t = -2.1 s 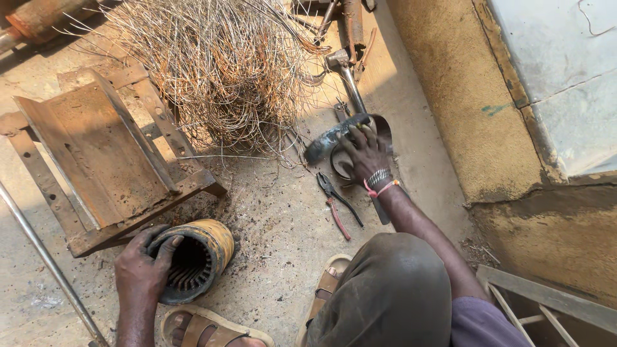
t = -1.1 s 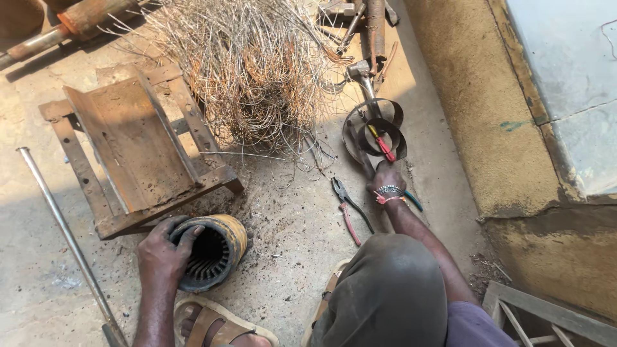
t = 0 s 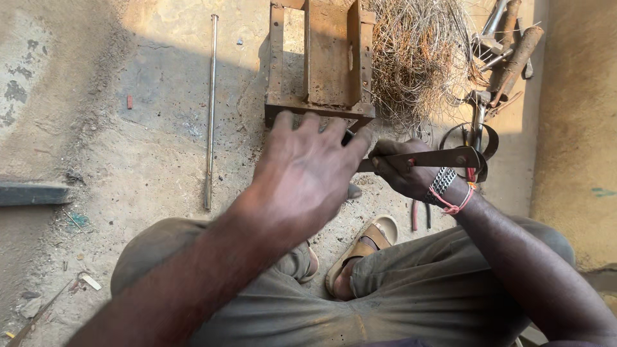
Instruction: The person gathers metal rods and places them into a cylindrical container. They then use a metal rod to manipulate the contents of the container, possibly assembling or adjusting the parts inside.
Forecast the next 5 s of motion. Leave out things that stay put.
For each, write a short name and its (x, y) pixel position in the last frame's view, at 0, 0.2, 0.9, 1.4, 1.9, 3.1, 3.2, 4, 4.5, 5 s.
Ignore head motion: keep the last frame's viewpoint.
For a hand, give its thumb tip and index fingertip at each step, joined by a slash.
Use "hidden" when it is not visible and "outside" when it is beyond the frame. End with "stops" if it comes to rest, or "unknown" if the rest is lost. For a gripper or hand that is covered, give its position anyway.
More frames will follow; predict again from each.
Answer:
yellow-brown cylindrical motor stator: (347, 145) (347, 145) (347, 145) (347, 145) (347, 145) (347, 145) (347, 145) (347, 145) (347, 145) (333, 180)
long flat dark metal blade: (415, 160) (356, 152) (367, 130) (366, 159) (442, 137) (391, 217) stops
left hand: (348, 166)/(356, 118) (279, 189)/(278, 154) (274, 152)/(291, 95) (284, 163)/(295, 113) (280, 168)/(284, 121) (279, 207)/(278, 200) (294, 209)/(291, 200) (235, 236)/(231, 225) (325, 91)/(320, 92) (336, 140)/(332, 142)
right hand: (379, 164)/(382, 162) (372, 160)/(370, 160) (357, 156)/(356, 159) (355, 163)/(358, 166) (414, 144)/(408, 143) (511, 127)/(519, 102) (533, 154)/(528, 130) (431, 210)/(419, 201) (453, 137)/(427, 126) (365, 161)/(339, 164)

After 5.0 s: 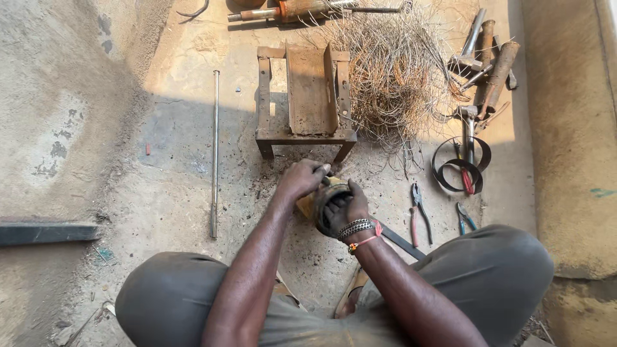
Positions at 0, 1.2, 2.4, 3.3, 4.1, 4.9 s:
yellow-brown cylindrical motor stator: (324, 202) (318, 87) (315, 86) (299, 96) (299, 88) (298, 87)
long flat dark metal blade: (396, 240) (396, 240) (412, 170) (359, 94) (440, 133) (347, 179)
rusty metal cradle stand: (305, 96) (305, 96) (303, 102) (284, 111) stops
left hand: (323, 166)/(321, 168) (328, 38)/(317, 39) (275, 113)/(248, 116) (267, 140)/(262, 141) (339, 142)/(346, 133) (297, 113)/(310, 82)
right hand: (351, 182)/(330, 187) (335, 138)/(319, 122) (376, 181)/(385, 171) (331, 126)/(341, 118) (412, 125)/(410, 98) (373, 223)/(372, 202)

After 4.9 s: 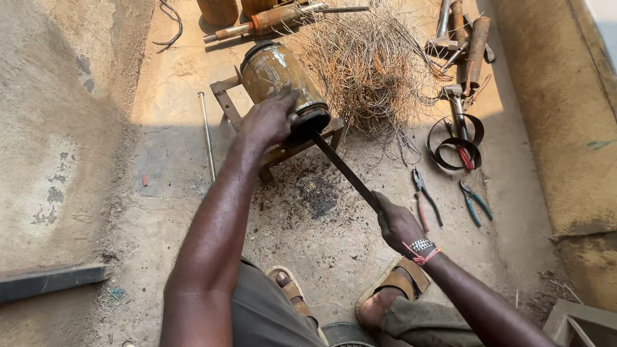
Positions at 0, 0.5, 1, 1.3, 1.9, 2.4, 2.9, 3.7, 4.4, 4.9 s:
long flat dark metal blade: (348, 173) (329, 172) (309, 137) (309, 134) (330, 169) (319, 167) (334, 158) (336, 160) (311, 130) (310, 133)
left hand: (287, 117)/(295, 85) (300, 132)/(298, 93) (299, 135)/(297, 95) (298, 128)/(301, 95) (297, 131)/(302, 97) (295, 128)/(299, 96) stops
right hand: (381, 213)/(377, 193) (348, 215)/(347, 189) (326, 171)/(319, 145) (325, 165)/(319, 140) (345, 189)/(328, 166) (333, 195)/(328, 172) (345, 185)/(324, 163) (354, 201)/(352, 176) (326, 164)/(316, 136) (323, 165)/(318, 146)

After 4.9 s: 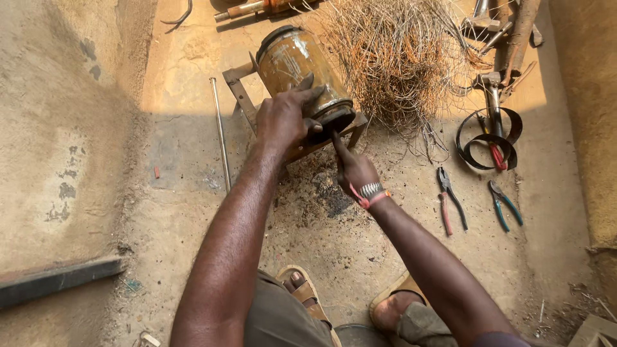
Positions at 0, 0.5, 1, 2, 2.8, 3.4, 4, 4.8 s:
long flat dark metal blade: (334, 134) (364, 165) (327, 130) (335, 144) (330, 128) (333, 133) (351, 173) (322, 131)
right hand: (343, 163)/(339, 142) (369, 191)/(362, 168) (344, 151)/(328, 129) (358, 180)/(345, 151) (344, 146)/(327, 125) (345, 157)/(334, 135) (377, 216)/(369, 189) (342, 156)/(325, 131)

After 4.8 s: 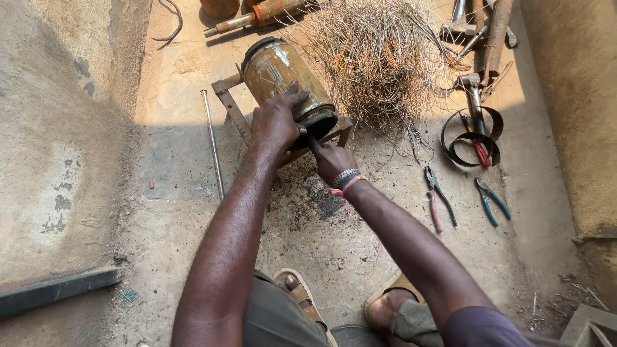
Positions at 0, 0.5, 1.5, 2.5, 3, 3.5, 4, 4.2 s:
long flat dark metal blade: (309, 136) (314, 135) (310, 134) (305, 135) (347, 175) (312, 136) (305, 143) (317, 161)
right hand: (330, 159)/(313, 135) (326, 162)/(318, 136) (319, 153)/(307, 128) (317, 151)/(302, 130) (378, 227)/(371, 198) (305, 152)/(301, 137) (321, 168)/(313, 146) (340, 188)/(322, 164)

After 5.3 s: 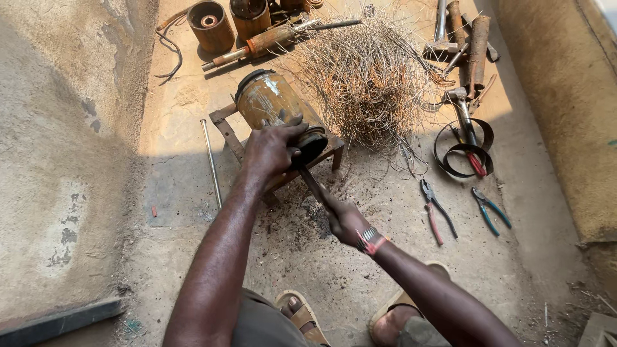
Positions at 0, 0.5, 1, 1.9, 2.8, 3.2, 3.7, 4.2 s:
long flat dark metal blade: (313, 187) (308, 175) (303, 162) (324, 192) (300, 163) (306, 179) (306, 181) (308, 175)
left hand: (300, 151)/(306, 127) (290, 156)/(300, 127) (289, 160)/(299, 127) (291, 157)/(298, 132) (286, 161)/(296, 133) (284, 158)/(295, 130) stops
right hand: (331, 214)/(324, 193) (328, 200)/(313, 175) (310, 188)/(302, 170) (337, 230)/(335, 203) (303, 170)/(298, 151) (325, 198)/(310, 171) (311, 194)/(304, 170) (327, 197)/(313, 174)

